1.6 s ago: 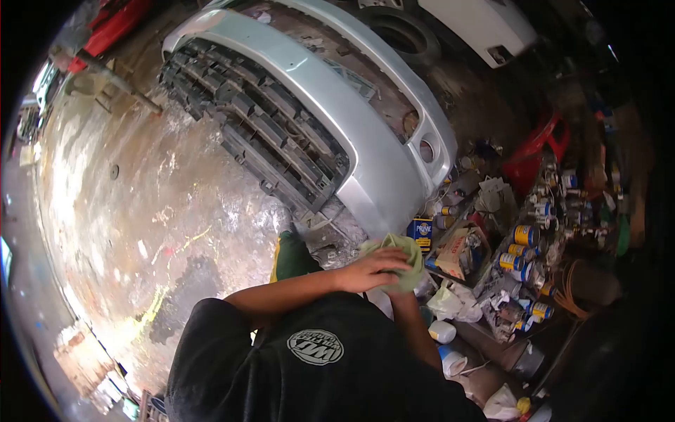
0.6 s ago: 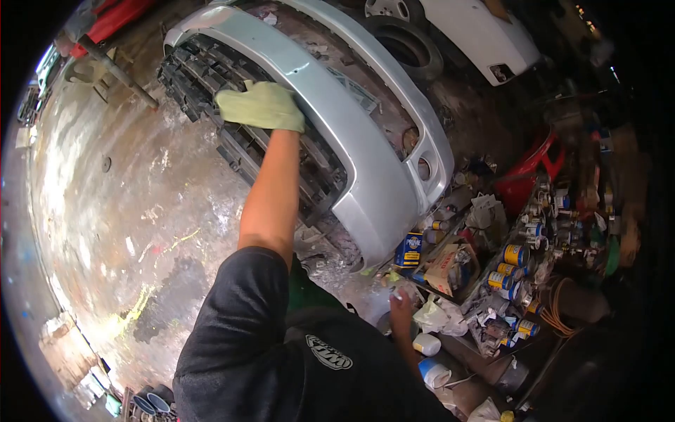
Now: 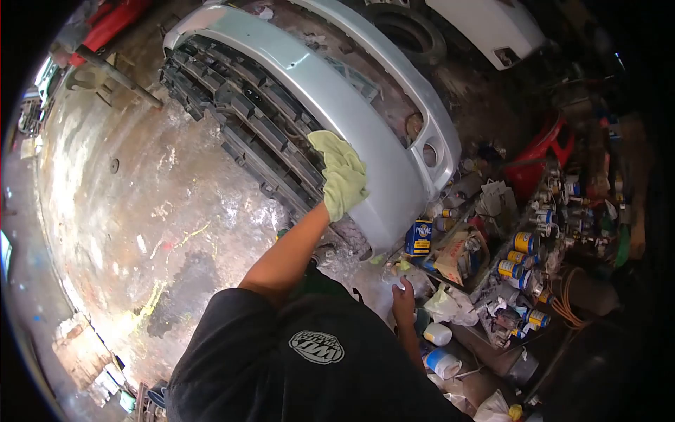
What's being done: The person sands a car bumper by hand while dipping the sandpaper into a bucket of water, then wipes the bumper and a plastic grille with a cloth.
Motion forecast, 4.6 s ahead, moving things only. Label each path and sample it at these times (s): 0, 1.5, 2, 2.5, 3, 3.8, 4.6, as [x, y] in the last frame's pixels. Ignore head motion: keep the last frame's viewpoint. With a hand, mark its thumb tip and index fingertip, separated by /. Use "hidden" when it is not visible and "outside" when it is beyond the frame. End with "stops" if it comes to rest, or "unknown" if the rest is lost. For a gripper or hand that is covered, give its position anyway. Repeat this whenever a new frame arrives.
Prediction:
light green cloth: [341, 172] [376, 265] [399, 214] [385, 226] [377, 224] [375, 245] [369, 249]
left hand: [365, 189]/[359, 181] [372, 246]/[372, 231] [315, 192]/[329, 179] [322, 191]/[332, 185] [323, 192]/[330, 187] [319, 188]/[328, 182] [321, 188]/[328, 182]
right hand: [394, 287]/[402, 279] [404, 267]/[381, 254] [372, 206]/[384, 204] [382, 221]/[396, 226] [378, 217]/[391, 227] [372, 255]/[370, 254] [367, 253]/[362, 250]

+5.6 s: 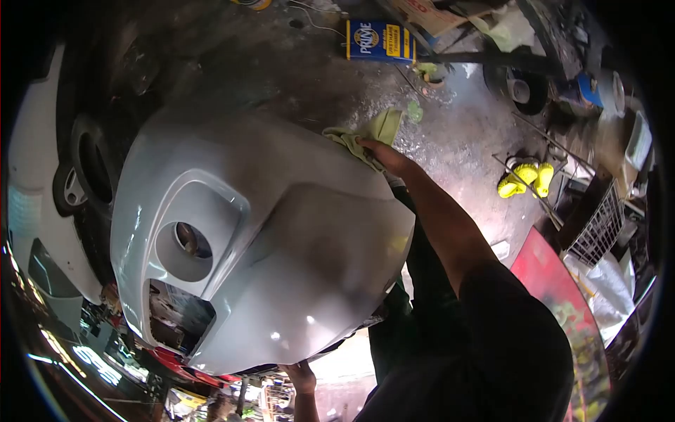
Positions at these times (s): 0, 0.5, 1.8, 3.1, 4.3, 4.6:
light green cloth: [366, 138] [158, 95] [265, 220] [226, 300] [136, 273] [171, 207]
left hand: [301, 358]/[293, 349] [302, 356]/[288, 348] [303, 356]/[288, 347] [300, 360]/[292, 358] [168, 288]/[129, 278] [232, 175]/[160, 177]
right hand: [357, 139]/[349, 143] [145, 110]/[154, 104] [255, 283]/[250, 262] [270, 338]/[246, 339] [586, 246]/[571, 218] [632, 185]/[617, 162]

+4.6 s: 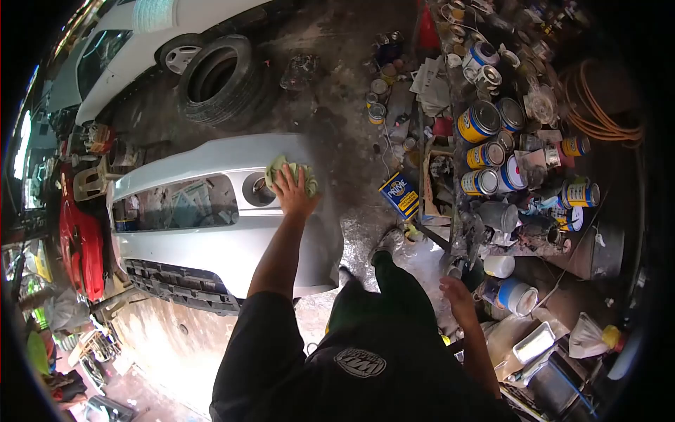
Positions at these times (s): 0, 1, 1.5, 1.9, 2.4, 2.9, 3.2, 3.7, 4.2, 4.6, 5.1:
light green cloth: [290, 176] [298, 201] [296, 214] [266, 223] [245, 201] [281, 191] [254, 168] [303, 195] [309, 165] [222, 149] [316, 189]
left hand: [318, 192]/[299, 165] [307, 201]/[301, 184] [299, 212]/[301, 199] [260, 219]/[270, 205] [262, 213]/[258, 194] [279, 183]/[270, 185] [264, 165]/[255, 172] [317, 215]/[320, 196] [326, 168]/[326, 157] [233, 149]/[223, 143] [332, 200]/[331, 191]
right hand: [446, 286]/[444, 280] [459, 233]/[455, 230] [459, 235]/[456, 231] [460, 236]/[456, 232] [456, 233]/[453, 229] [464, 243]/[461, 239] [459, 238]/[456, 234] [457, 247]/[455, 245] [449, 254]/[445, 252] [452, 244]/[448, 241] [445, 247]/[442, 246]

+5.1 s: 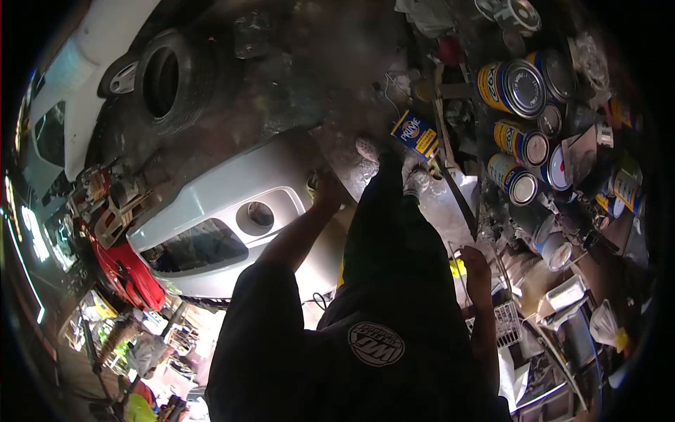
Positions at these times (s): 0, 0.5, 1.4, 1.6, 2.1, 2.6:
light green cloth: [315, 185] [302, 135] [260, 201] [228, 209] [179, 232] [186, 201]
left hand: [336, 192]/[333, 180] [310, 140]/[306, 137] [288, 205]/[289, 200] [230, 212]/[222, 199] [165, 235]/[159, 228] [190, 188]/[178, 190]
right hand: [466, 257]/[464, 251] [454, 259]/[453, 255] [463, 265]/[464, 255] [467, 268]/[468, 257] [471, 239]/[467, 224] [382, 59]/[390, 55]

